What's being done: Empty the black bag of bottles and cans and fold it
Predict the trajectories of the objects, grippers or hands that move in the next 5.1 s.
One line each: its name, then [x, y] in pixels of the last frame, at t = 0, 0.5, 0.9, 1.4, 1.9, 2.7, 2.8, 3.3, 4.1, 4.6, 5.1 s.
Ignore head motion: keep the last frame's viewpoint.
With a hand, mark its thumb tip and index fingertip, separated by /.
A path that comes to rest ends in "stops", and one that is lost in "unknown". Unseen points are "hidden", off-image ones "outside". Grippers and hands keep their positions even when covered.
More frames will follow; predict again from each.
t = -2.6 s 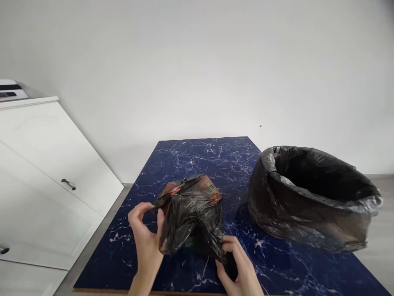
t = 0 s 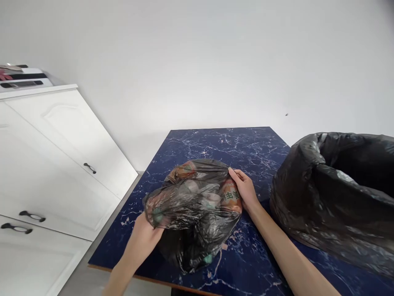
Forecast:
black plastic bag: [196, 210] [199, 205] [200, 205] [201, 205] [204, 204] [207, 206] [208, 207] [207, 213] [209, 207] [207, 202] [205, 205]
clear plastic bottle with teal cap: [175, 206] [109, 207] [140, 168] [141, 166] stops
clear plastic bottle with teal cap: hidden hidden hidden hidden hidden [210, 215] [210, 215] [210, 215] [210, 215] [209, 211] [182, 210]
left hand: [168, 214]/[168, 201] [84, 195]/[87, 191] [132, 153]/[127, 151] [144, 167]/[125, 160] [179, 213]/[193, 213] [217, 263]/[218, 243] [218, 267]/[217, 246] [214, 281]/outside [205, 251]/[205, 228] [201, 244]/[200, 218] [164, 229]/[152, 212]
right hand: [229, 170]/[229, 175] [241, 168]/[235, 167] [241, 168]/[237, 167] [241, 170]/[236, 168] [241, 170]/[238, 169] [242, 171]/[238, 170] [242, 171]/[238, 170] [242, 171]/[238, 171] [241, 170]/[238, 169] stops

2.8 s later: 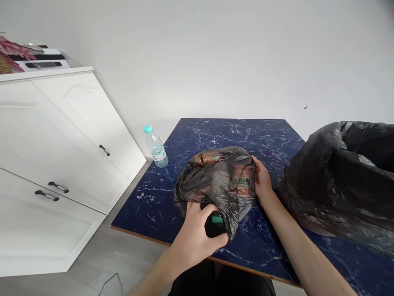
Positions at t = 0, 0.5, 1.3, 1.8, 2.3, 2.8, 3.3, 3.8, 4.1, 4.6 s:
clear plastic bottle with teal cap: [219, 192] [219, 192] [219, 192] [218, 190] [195, 183] [138, 177] [145, 163] stops
left hand: [224, 234]/[224, 218] [220, 243]/[227, 260] [212, 223]/[213, 203] [208, 218]/[209, 195] [177, 198]/[167, 183] [129, 166]/[112, 160] [141, 151]/[128, 146] [155, 168]/[142, 159] [157, 172]/[142, 163] [175, 201]/[180, 199]

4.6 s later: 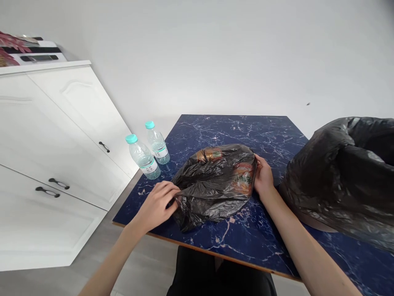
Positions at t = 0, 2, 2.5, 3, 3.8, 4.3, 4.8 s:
black plastic bag: [213, 184] [208, 191] [207, 191] [207, 194] stops
orange soda can: [243, 178] hidden hidden hidden [141, 197] [136, 188] [137, 185]
right hand: [253, 156]/[251, 154] [239, 156]/[238, 158] [241, 155]/[240, 156] [246, 154]/[246, 154] [252, 154]/[252, 156] stops

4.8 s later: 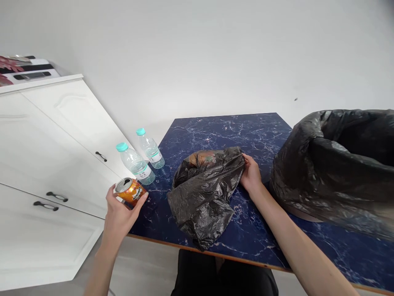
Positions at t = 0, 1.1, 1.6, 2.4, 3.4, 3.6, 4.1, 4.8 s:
black plastic bag: [204, 195] [223, 205] [223, 206] [215, 202] [218, 203] stops
orange soda can: [202, 159] [202, 159] [202, 159] [202, 162] [132, 204] [128, 202] [160, 164] [164, 164]
left hand: [147, 194]/[115, 186] [206, 251]/[206, 216] [200, 204]/[205, 202] [208, 180]/[204, 162] [142, 209]/[120, 190] [135, 206]/[120, 190] [155, 169]/[161, 158] [164, 165]/[170, 155]

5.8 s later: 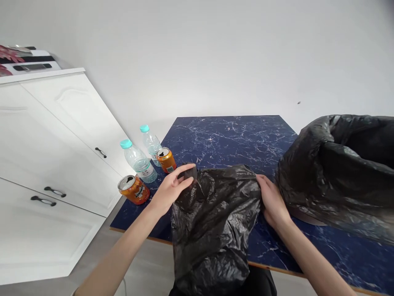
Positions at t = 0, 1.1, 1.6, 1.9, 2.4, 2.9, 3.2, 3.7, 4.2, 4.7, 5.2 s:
black plastic bag: [214, 220] [218, 244] [230, 236] [226, 226] [214, 213] [217, 219] [218, 221] [223, 219] [232, 220] [226, 215] [222, 212]
left hand: [192, 177]/[195, 166] [207, 230]/[205, 193] [219, 239]/[221, 207] [217, 230]/[220, 198] [225, 216]/[220, 189] [186, 225]/[201, 216] [180, 273]/[191, 230] [176, 216]/[180, 221] [209, 196]/[216, 181] [231, 220]/[235, 197] [210, 209]/[215, 188]

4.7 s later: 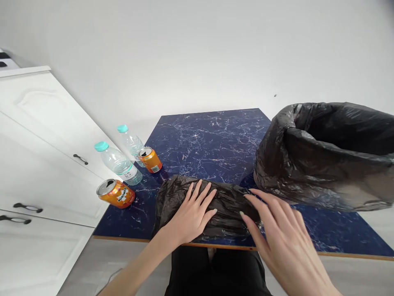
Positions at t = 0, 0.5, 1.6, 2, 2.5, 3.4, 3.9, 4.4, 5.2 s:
black plastic bag: [209, 210] [207, 207] [199, 219] [206, 221] [215, 206] [219, 161] [240, 142] [247, 140] [263, 143]
left hand: [215, 213]/[219, 191] [196, 206]/[200, 185] [171, 238]/[180, 211] [184, 279]/[184, 202] [189, 205]/[186, 184] [195, 169]/[196, 162] [191, 167]/[194, 164] stops
right hand: [245, 218]/[245, 198] [221, 205]/[220, 186] [202, 252]/[185, 230] [227, 220]/[218, 212] [238, 220]/[253, 194] [207, 168]/[212, 157] [229, 145]/[240, 140] [225, 150]/[236, 147] [238, 152]/[253, 148]

